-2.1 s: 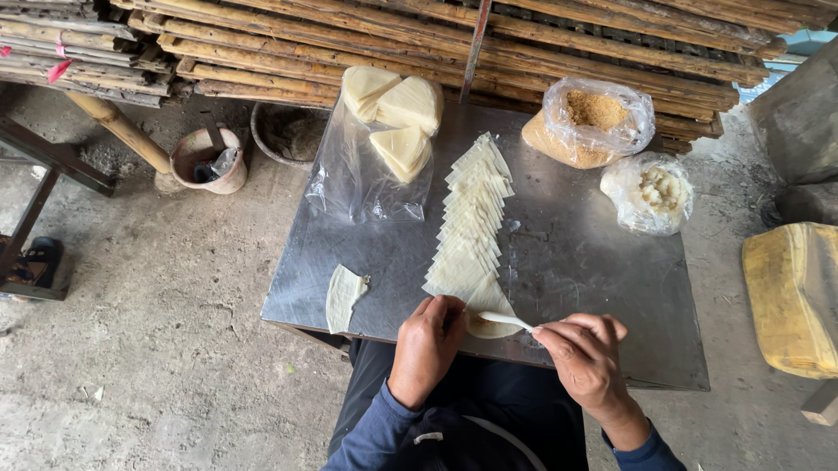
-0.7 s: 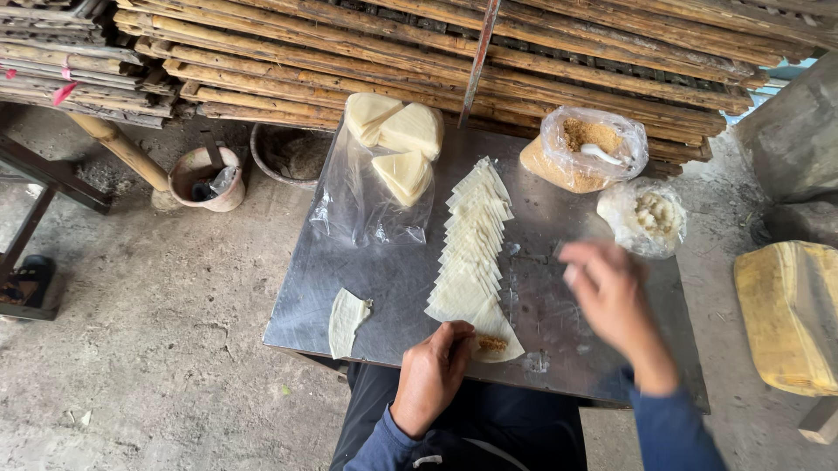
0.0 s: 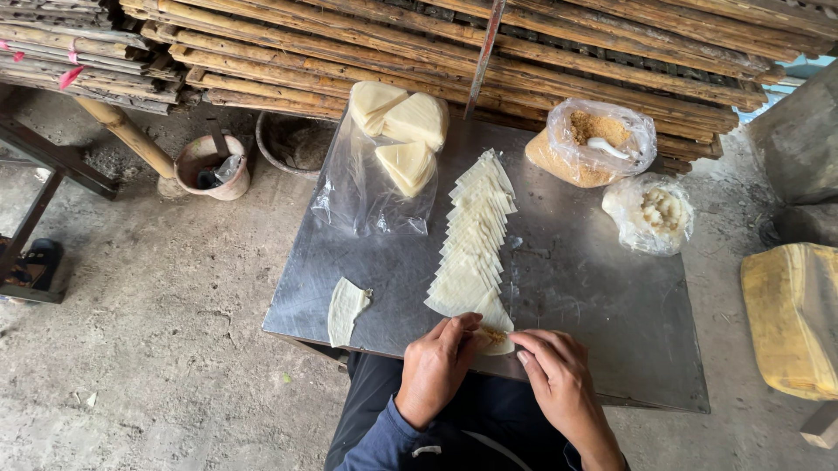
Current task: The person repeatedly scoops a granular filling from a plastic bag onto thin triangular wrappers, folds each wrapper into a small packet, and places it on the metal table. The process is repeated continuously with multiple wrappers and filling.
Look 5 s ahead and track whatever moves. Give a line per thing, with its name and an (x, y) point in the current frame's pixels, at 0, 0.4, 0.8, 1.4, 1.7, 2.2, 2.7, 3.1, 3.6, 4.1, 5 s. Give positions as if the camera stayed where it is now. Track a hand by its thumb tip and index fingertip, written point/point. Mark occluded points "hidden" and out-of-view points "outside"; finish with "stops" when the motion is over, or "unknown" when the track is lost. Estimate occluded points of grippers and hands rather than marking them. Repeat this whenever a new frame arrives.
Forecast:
thin triangular wrapper: (495, 334) (490, 330) (490, 320) (490, 319) (494, 326) (495, 325) (494, 326) (491, 329) (490, 319) (492, 313) (496, 325)
left hand: (479, 338)/(476, 317) (482, 341)/(479, 324) (484, 344)/(486, 330) (485, 346)/(487, 329) (484, 353)/(488, 336) (486, 331)/(489, 322) (488, 341)/(486, 325) (487, 335)/(482, 324) (489, 324)/(479, 316) (489, 319)/(478, 310) (488, 331)/(485, 321)
right hand: (520, 353)/(515, 334) (508, 344)/(507, 329) (503, 350)/(499, 333) (499, 353)/(497, 333) (503, 353)/(499, 338) (502, 338)/(503, 330) (499, 344)/(499, 332) (496, 344)/(499, 331) (496, 335)/(499, 317) (501, 328)/(504, 314) (506, 339)/(508, 328)

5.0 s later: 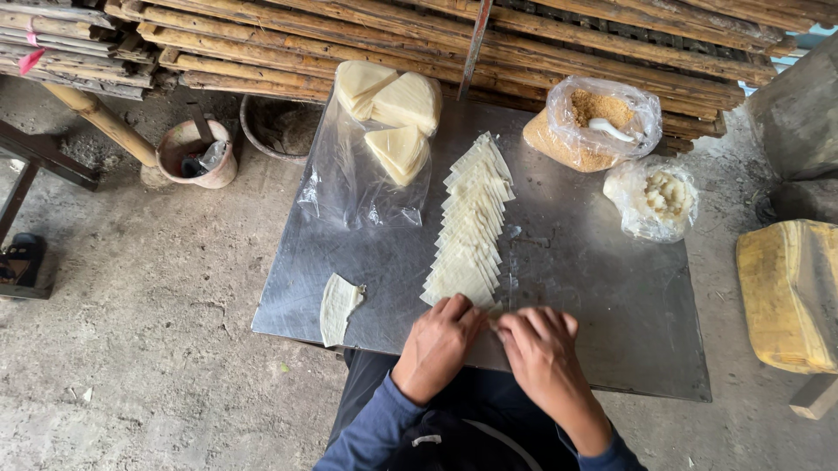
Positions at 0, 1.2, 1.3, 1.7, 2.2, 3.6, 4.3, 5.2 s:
white plastic spoon: (610, 130) (610, 130) (610, 130) (610, 130) (610, 130) (610, 130) (610, 130) (615, 110)
thin triangular wrapper: (490, 319) (487, 294) (489, 293) (467, 426) hidden hidden hidden hidden
thin triangular wrapper: hidden (460, 291) (460, 291) (460, 291) (460, 291) (558, 257) (481, 315) (488, 323)
left hand: (481, 326)/(478, 315) (436, 304)/(436, 283) (428, 300)/(422, 283) (430, 300)/(422, 288) (430, 294)/(418, 291) (447, 297)/(443, 279) (469, 318)/(458, 298) (462, 323)/(456, 310)
right hand: (500, 333)/(502, 322) (496, 304)/(500, 292) (496, 302)/(500, 294) (476, 434)/(479, 423) (462, 397)/(456, 371) (555, 251)/(552, 240) (488, 336)/(489, 317) (627, 123)/(628, 123)

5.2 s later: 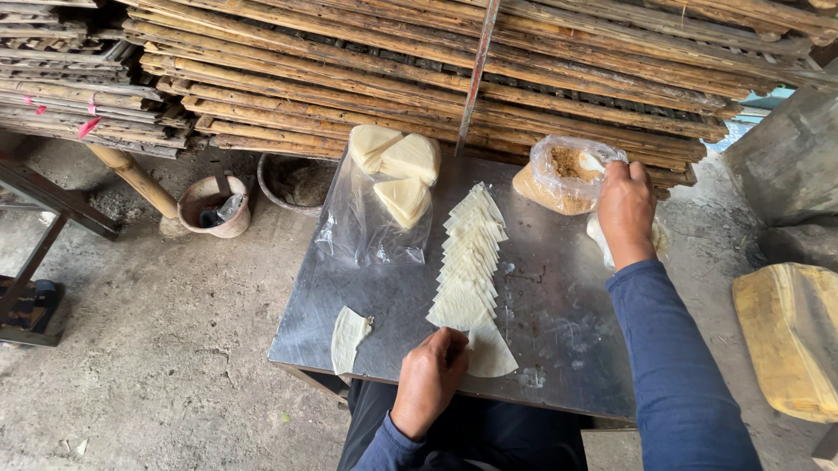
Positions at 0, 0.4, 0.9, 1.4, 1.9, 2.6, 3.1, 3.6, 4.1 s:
white plastic spoon: (596, 164) (594, 173) (585, 215) (511, 347) (501, 351) (511, 345) (619, 178) (592, 172) (592, 172)
right hand: (608, 174)/(609, 174) (619, 176)/(616, 176) (618, 231)/(614, 225) (555, 353)/(549, 347) (544, 369)/(538, 359) (554, 363)/(553, 352) (651, 195)/(647, 190) (554, 306)/(551, 298) (512, 365)/(513, 358)

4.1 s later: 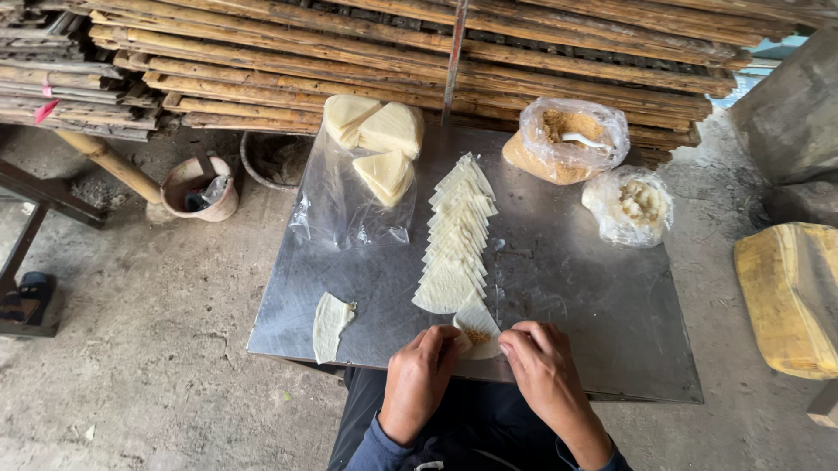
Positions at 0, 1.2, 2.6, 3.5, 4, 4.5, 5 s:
left hand: (457, 345)/(452, 334) (467, 348)/(461, 337) (471, 359)/(471, 337) (465, 333)/(465, 320) (473, 347)/(471, 334) (471, 340)/(468, 333) (470, 333)/(465, 325)
right hand: (503, 347)/(504, 339) (507, 343)/(503, 332) (491, 352)/(486, 337) (490, 339)/(489, 330) (484, 351)/(486, 338) (482, 345)/(483, 336) (480, 343)/(481, 330)

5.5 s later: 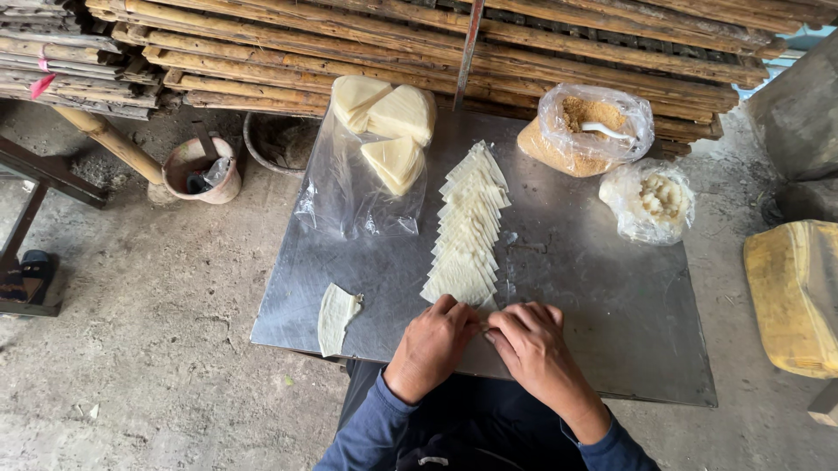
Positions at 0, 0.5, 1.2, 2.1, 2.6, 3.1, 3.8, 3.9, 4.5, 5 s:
thin triangular wrapper: (482, 322) (488, 321) (481, 335) (486, 306) (457, 383) hidden hidden hidden hidden hidden
thin triangular wrapper: hidden hidden (460, 287) (460, 287) (460, 287) (460, 287) (523, 247) (553, 252) (482, 314) (488, 326)
left hand: (476, 328)/(470, 321) (478, 325)/(471, 317) (469, 338)/(474, 320) (459, 316)/(462, 303) (427, 298)/(418, 286) (446, 290)/(436, 286) (454, 291)/(448, 279) (454, 292)/(448, 279) (467, 314)/(459, 305) (463, 320)/(456, 308)
right hand: (488, 335)/(490, 321) (495, 327)/(494, 308) (488, 362)/(496, 326) (494, 315)/(497, 305) (471, 389)/(475, 387) (463, 390)/(471, 377) (536, 244)/(532, 240) (557, 244)/(554, 239) (470, 337)/(473, 324) (589, 224)/(602, 197)

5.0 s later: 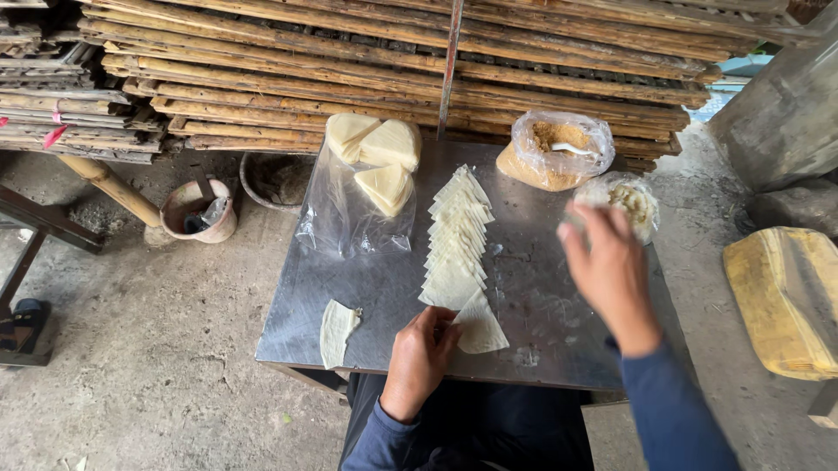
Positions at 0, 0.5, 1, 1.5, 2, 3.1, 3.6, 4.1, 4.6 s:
white plastic spoon: (572, 149) (570, 143) (571, 140) (580, 146) (583, 155) (497, 323) (498, 326) (594, 160) (575, 147)
right hand: (566, 231)/(575, 207) (591, 159)/(584, 140) (591, 154)/(588, 147) (598, 153)/(595, 152) (608, 163)/(604, 159) (537, 335)/(528, 323) (535, 353)/(525, 337) (631, 193)/(620, 183) (566, 204)/(553, 176)

